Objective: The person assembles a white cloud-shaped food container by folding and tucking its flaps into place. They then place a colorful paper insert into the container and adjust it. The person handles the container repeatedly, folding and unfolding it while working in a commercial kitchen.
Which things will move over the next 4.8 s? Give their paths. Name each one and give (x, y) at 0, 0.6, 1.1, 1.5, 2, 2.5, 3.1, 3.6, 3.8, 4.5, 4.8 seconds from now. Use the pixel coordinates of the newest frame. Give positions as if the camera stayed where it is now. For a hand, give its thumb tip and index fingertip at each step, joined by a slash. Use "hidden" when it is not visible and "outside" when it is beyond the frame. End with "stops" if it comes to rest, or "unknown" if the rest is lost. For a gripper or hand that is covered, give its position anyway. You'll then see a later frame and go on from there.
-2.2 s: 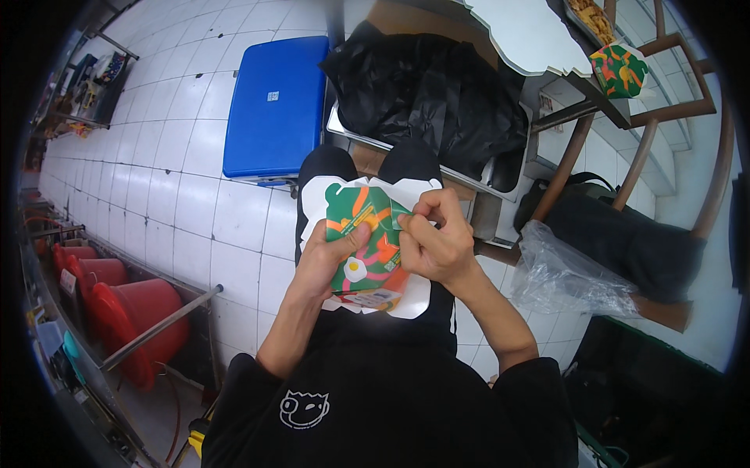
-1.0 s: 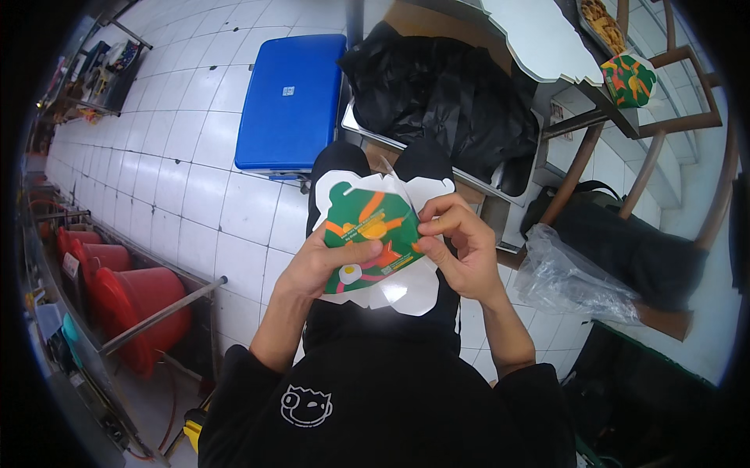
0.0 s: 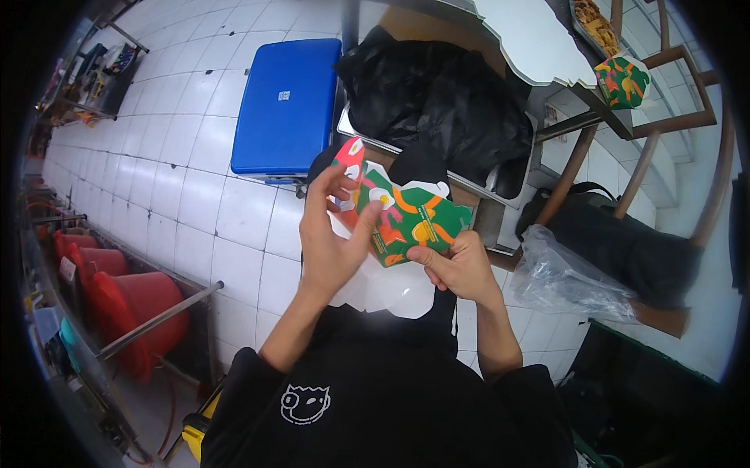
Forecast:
colorful paper takeout box: (398, 211) (392, 210) (392, 209) (394, 224) (405, 230) (405, 227) (397, 224) (399, 223) (398, 220) (402, 225) (400, 231)
left hand: (375, 207)/(358, 178) (355, 204)/(356, 193) (371, 228)/(370, 212) (370, 223)/(371, 203) (382, 230)/(382, 219) (362, 234)/(370, 215) (379, 241)/(372, 210) (375, 232)/(370, 208) (370, 227)/(368, 201) (374, 237)/(374, 207) (353, 226)/(358, 204)
right hand: (409, 255)/(409, 248) (414, 231)/(420, 226) (411, 218)/(401, 206) (413, 207)/(409, 196) (420, 209)/(414, 196) (430, 197)/(424, 189) (414, 205)/(409, 190) (413, 202)/(409, 188) (412, 202)/(407, 181) (413, 205)/(407, 183) (415, 208)/(408, 190)

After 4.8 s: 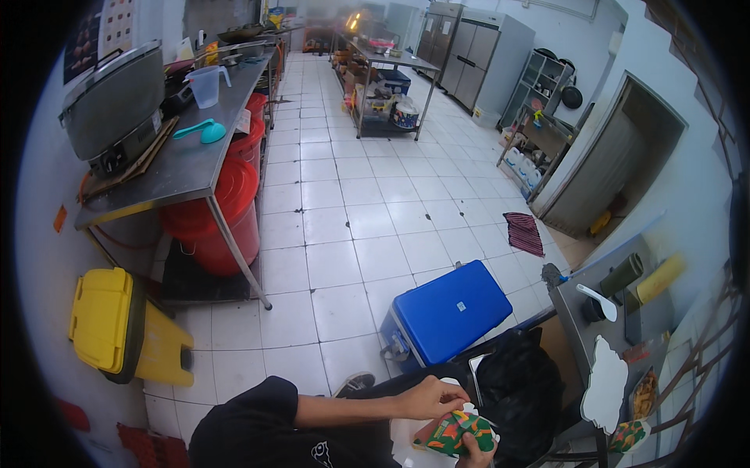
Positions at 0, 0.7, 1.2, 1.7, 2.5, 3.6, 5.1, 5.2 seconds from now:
colorful paper takeout box: (457, 433) (470, 421) (469, 416) (468, 418) (464, 423) (452, 428) (453, 402) (444, 394)
left hand: (462, 408)/(470, 402) (457, 419)/(467, 405) (462, 403)/(470, 395) (458, 401)/(467, 397) (455, 407)/(463, 400) (439, 418)/(451, 404) (420, 393)/(427, 384) (418, 386)/(424, 378)
right hand: (466, 431)/(471, 419) (469, 424)/(470, 418) (472, 414)/(470, 406) (469, 416)/(467, 408) (465, 423)/(466, 412) (452, 428)/(455, 412) (523, 453)/(530, 445) (510, 446)/(513, 433)

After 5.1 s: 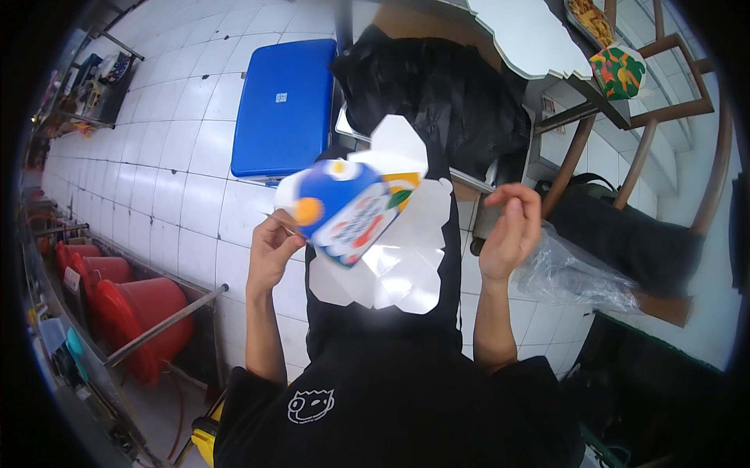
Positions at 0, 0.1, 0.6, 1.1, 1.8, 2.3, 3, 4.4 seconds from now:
colorful paper takeout box: (354, 205) (341, 204) (339, 211) (370, 200) (377, 202) (359, 241) (347, 243) (362, 247)
left hand: (310, 245)/(308, 224) (305, 237)/(307, 214) (304, 247)/(328, 218) (342, 229)/(329, 193) (357, 233)/(343, 210) (360, 260)/(349, 221) (360, 245)/(361, 233) (374, 247)/(378, 237)
right hand: (493, 204)/(493, 180) (467, 200)/(457, 172) (389, 196)/(377, 186) (409, 219)/(426, 215) (416, 198)/(425, 189) (400, 212)/(410, 213) (382, 232)/(375, 229) (394, 239)/(399, 228)

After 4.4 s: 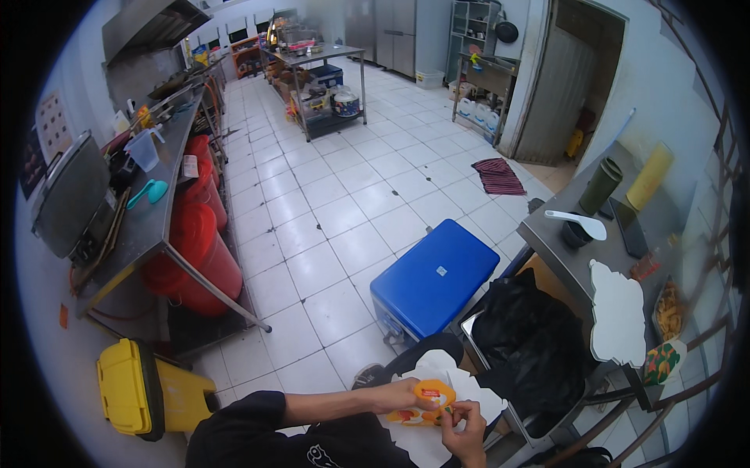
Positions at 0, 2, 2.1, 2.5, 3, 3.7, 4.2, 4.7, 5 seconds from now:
colorful paper takeout box: (425, 401) (454, 390) (453, 389) (453, 392) (469, 393) (458, 408) (460, 424) (452, 416) (446, 412)
left hand: (439, 405)/(440, 403) (448, 433)/(445, 429) (447, 432)/(442, 429) (440, 427)/(448, 424) (447, 411)/(453, 405) (461, 385)/(458, 373) (460, 396)/(471, 393) (459, 400)/(456, 392) (457, 394)/(453, 387)
right hand: (447, 412)/(457, 407) (458, 429)/(467, 422) (457, 430)/(465, 422) (443, 428)/(451, 428) (450, 426)/(449, 428) (452, 432)/(450, 428) (468, 418)/(466, 408) (459, 417)/(459, 413) (456, 409)/(453, 408)

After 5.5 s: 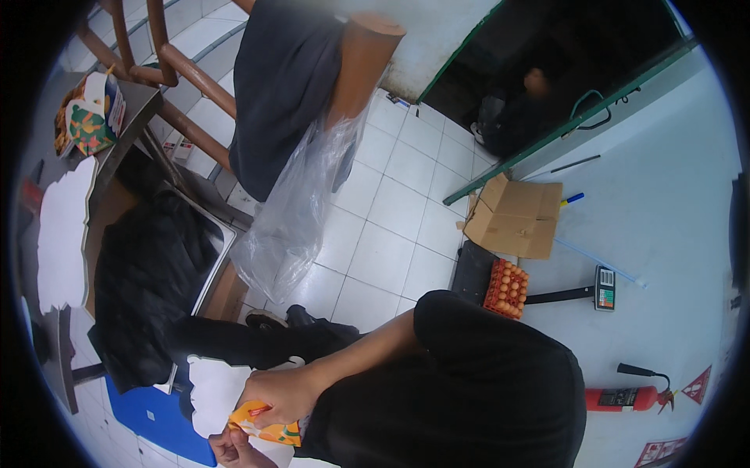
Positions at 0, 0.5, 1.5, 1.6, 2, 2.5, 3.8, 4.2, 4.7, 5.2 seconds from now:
colorful paper takeout box: (267, 424) (269, 408) (295, 420) (301, 420) (256, 408) (242, 392) (210, 418) (214, 416) (224, 431) (218, 435)
left hand: (234, 426)/(229, 425) (252, 416)/(252, 416) (295, 429)/(268, 413) (302, 432)/(270, 414) (291, 428)/(250, 414) (281, 414)/(285, 416) (248, 460)/(196, 449) (253, 443)/(203, 430) (262, 454)/(209, 459) (278, 456)/(198, 460)
right hand: (261, 426)/(255, 420) (264, 407)/(259, 399) (292, 427)/(282, 422) (301, 424)/(295, 417) (281, 403)/(264, 393) (282, 395)/(269, 389) (237, 403)/(197, 370) (226, 403)/(183, 365) (261, 421)/(216, 397) (237, 423)/(174, 371)

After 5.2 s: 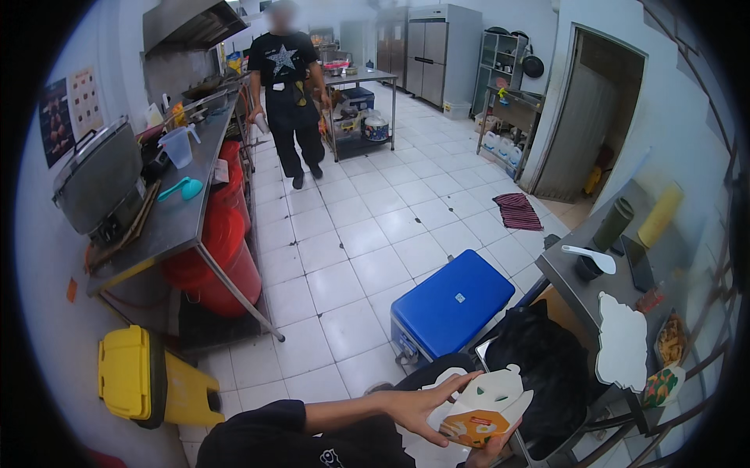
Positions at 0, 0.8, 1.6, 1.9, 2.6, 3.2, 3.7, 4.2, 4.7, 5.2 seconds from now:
colorful paper takeout box: (483, 409) (495, 420) (490, 395) (455, 369) (481, 336) (512, 371) (488, 345) (497, 407) (484, 418) (481, 422)
colorful paper takeout box: (662, 386) (662, 386) (662, 386) (660, 388) (555, 410) (512, 421) (505, 413) (506, 431) (507, 448) (507, 448)
left hand: (445, 443)/(479, 373) (469, 449)/(487, 386) (470, 434)/(481, 361) (428, 390)/(439, 356) (429, 370)/(465, 351) (491, 403)/(503, 368) (472, 358)/(472, 313) (474, 407)/(508, 356) (470, 425)/(521, 345) (497, 398)/(512, 378)
right hand: (485, 436)/(525, 402) (470, 456)/(516, 421) (577, 444)/(596, 415) (646, 395)/(668, 405) (515, 444)/(578, 424) (479, 443)/(523, 414) (491, 441)/(520, 418) (508, 434)/(494, 416) (517, 452)/(504, 429) (514, 458)/(513, 428)

